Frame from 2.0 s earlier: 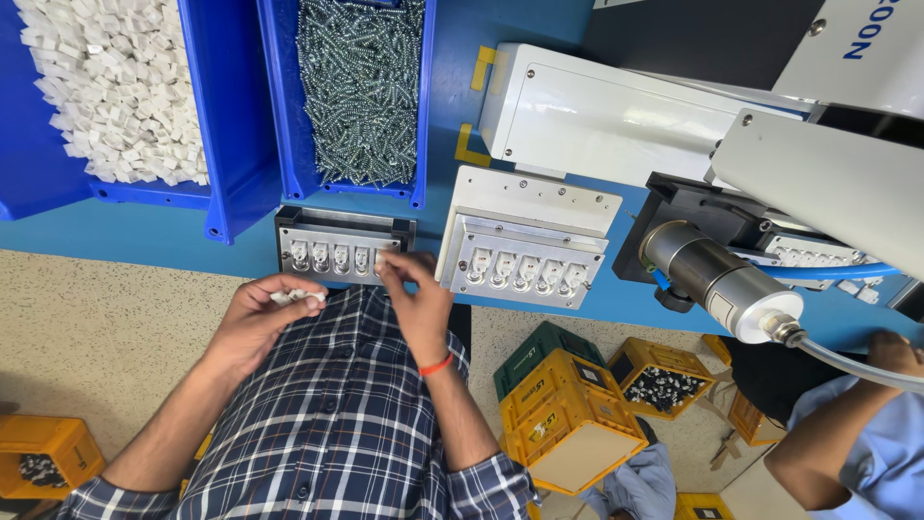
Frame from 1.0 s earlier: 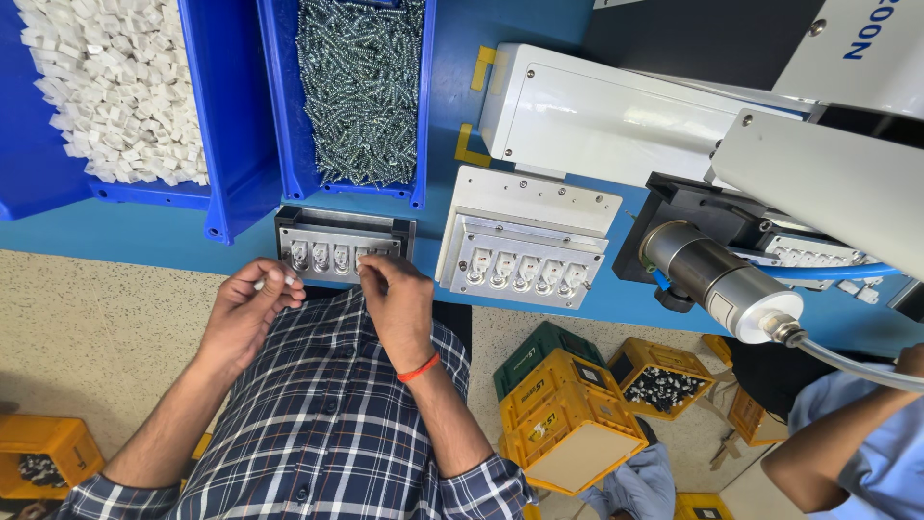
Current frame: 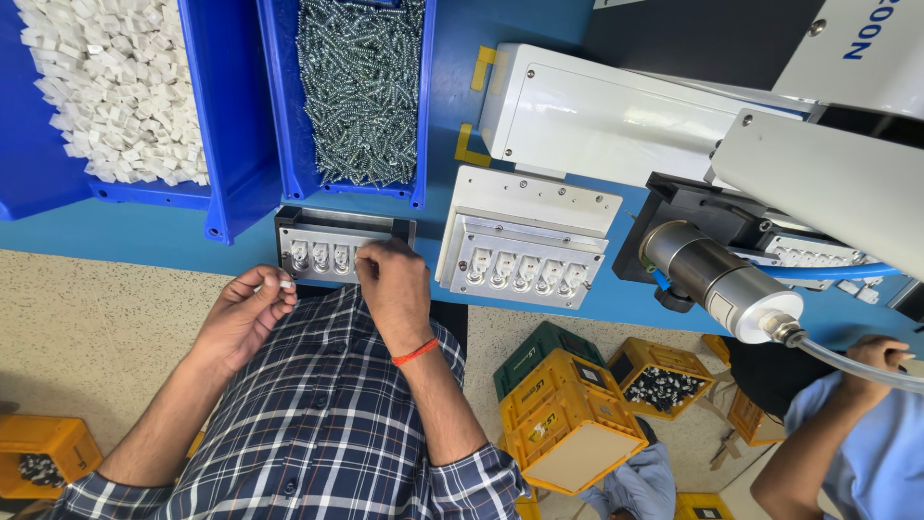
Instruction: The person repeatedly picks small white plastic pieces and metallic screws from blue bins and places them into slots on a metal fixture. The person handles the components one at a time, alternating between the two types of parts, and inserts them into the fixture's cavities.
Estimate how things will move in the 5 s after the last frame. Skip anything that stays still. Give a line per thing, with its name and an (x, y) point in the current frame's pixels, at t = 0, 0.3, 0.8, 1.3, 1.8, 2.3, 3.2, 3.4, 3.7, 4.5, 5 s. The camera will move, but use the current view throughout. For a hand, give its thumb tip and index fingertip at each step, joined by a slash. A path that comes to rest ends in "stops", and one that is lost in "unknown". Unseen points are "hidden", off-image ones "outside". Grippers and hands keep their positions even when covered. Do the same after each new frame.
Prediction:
handful of small white plastic pieces: (286, 285) (286, 286) (291, 279) (266, 280) (269, 281) (263, 278) (254, 282) (254, 288) (248, 284) hidden hidden
left hand: (269, 277)/(282, 283) (280, 278)/(293, 282) (293, 283)/(312, 278) (267, 280)/(288, 274) (268, 283)/(280, 275) (259, 281)/(281, 268) (246, 286)/(254, 280) (253, 291)/(261, 277) (246, 285)/(253, 270) (219, 262)/(218, 254) (287, 275)/(281, 248)
right hand: (362, 260)/(360, 256) (360, 255)/(359, 249) (327, 278)/(324, 266) (342, 259)/(340, 250) (301, 284)/(306, 263) (319, 267)/(318, 256) (293, 274)/(300, 256) (260, 304)/(268, 281) (282, 289)/(278, 274) (297, 254)/(294, 250) (318, 274)/(321, 255)

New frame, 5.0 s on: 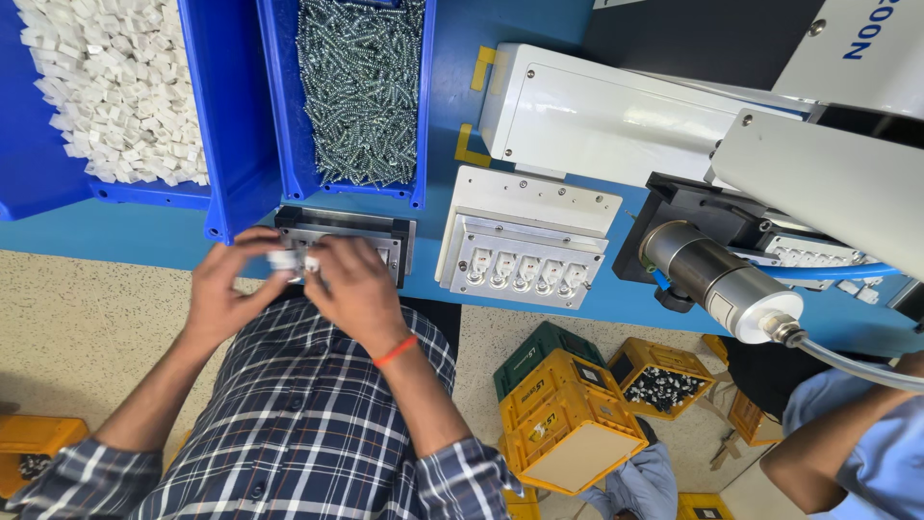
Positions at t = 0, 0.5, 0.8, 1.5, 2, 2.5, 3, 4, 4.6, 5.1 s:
metal fixture plate: (361, 243) (361, 243) (361, 243) (361, 243) (361, 243) (344, 257) (510, 284) (672, 310) stops
metal fixture plate: (524, 269) (524, 269) (524, 269) (524, 269) (524, 269) (524, 269) (524, 269) (364, 313) (349, 255) (341, 256)
metal fixture plate: hidden hidden hidden hidden hidden hidden hidden hidden (650, 339) (514, 277)
white switch housing: hidden (341, 258) (289, 270) (297, 270) hidden hidden hidden hidden hidden hidden
white switch housing: hidden (360, 256) (359, 264) (308, 301) hidden hidden hidden hidden hidden hidden
left hand: (287, 274)/(281, 247) (338, 272)/(334, 251) (291, 269)/(296, 257) (270, 246)/(312, 242) (170, 260)/(171, 244) (194, 243)/(181, 218) (428, 320)/(415, 290) (365, 333)/(375, 276) (342, 284)/(354, 225) (416, 320)/(438, 295)
right hand: (318, 273)/(320, 255) (365, 274)/(362, 258) (363, 273)/(371, 259) (312, 311)/(324, 290) (221, 293)/(196, 269) (344, 261)/(331, 220) (544, 310)/(558, 300) (715, 311)/(730, 288) (626, 349)/(670, 311) (502, 306)/(504, 233)

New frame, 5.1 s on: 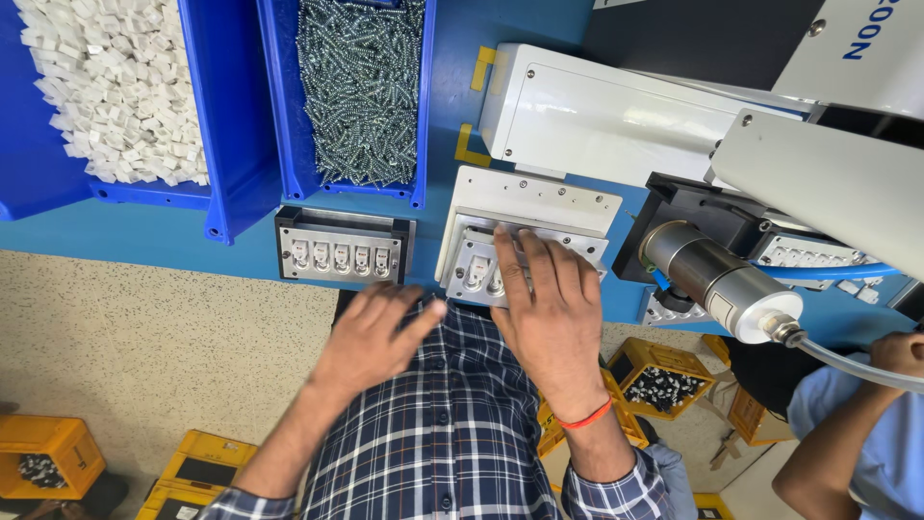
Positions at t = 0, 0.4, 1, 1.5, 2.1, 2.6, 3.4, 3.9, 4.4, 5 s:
metal fixture plate: (513, 274) (534, 268) stops
bunch of metal screws: hidden hidden hidden hidden hidden (352, 119) (348, 115) (365, 132) (377, 140) (354, 285)
left hand: (415, 319)/(437, 293) (432, 310)/(477, 286) (408, 322)/(375, 282) (398, 290)/(374, 254) (391, 175)/(387, 126) (363, 123)/(357, 111) (325, 112)/(365, 118) (376, 135)/(374, 120) (388, 144)/(375, 137) (352, 285)/(365, 287)
right hand: (501, 303)/(503, 230) (517, 313)/(552, 242) (765, 189)/(788, 182) (635, 278)/(689, 280) (527, 303)/(534, 308) (483, 322)/(486, 316) (423, 325)/(427, 316) (424, 317)/(428, 305) (435, 327)/(439, 316) (383, 338)/(394, 314)

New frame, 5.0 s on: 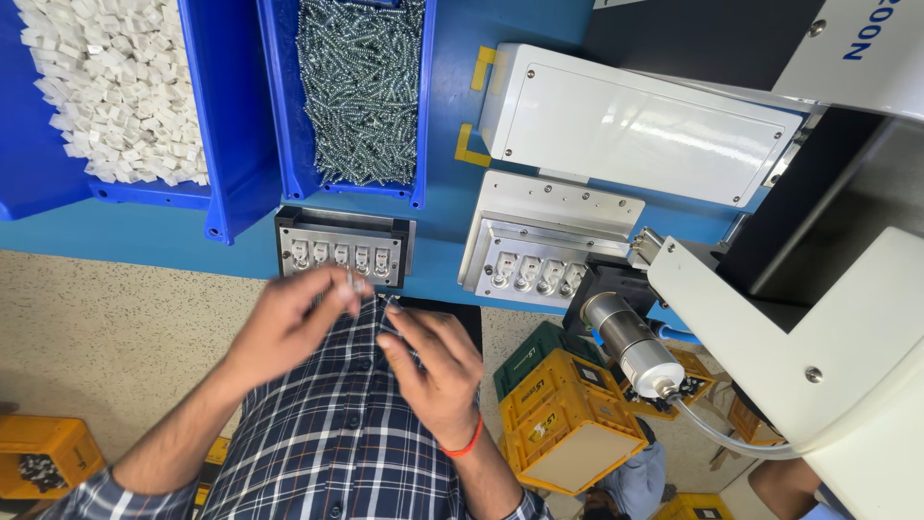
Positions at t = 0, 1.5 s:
bunch of metal screws: (351, 286) (301, 308)
left hand: (349, 285)/(362, 287) (301, 308)/(315, 309)
right hand: (379, 340)/(390, 316) (367, 290)/(363, 274)

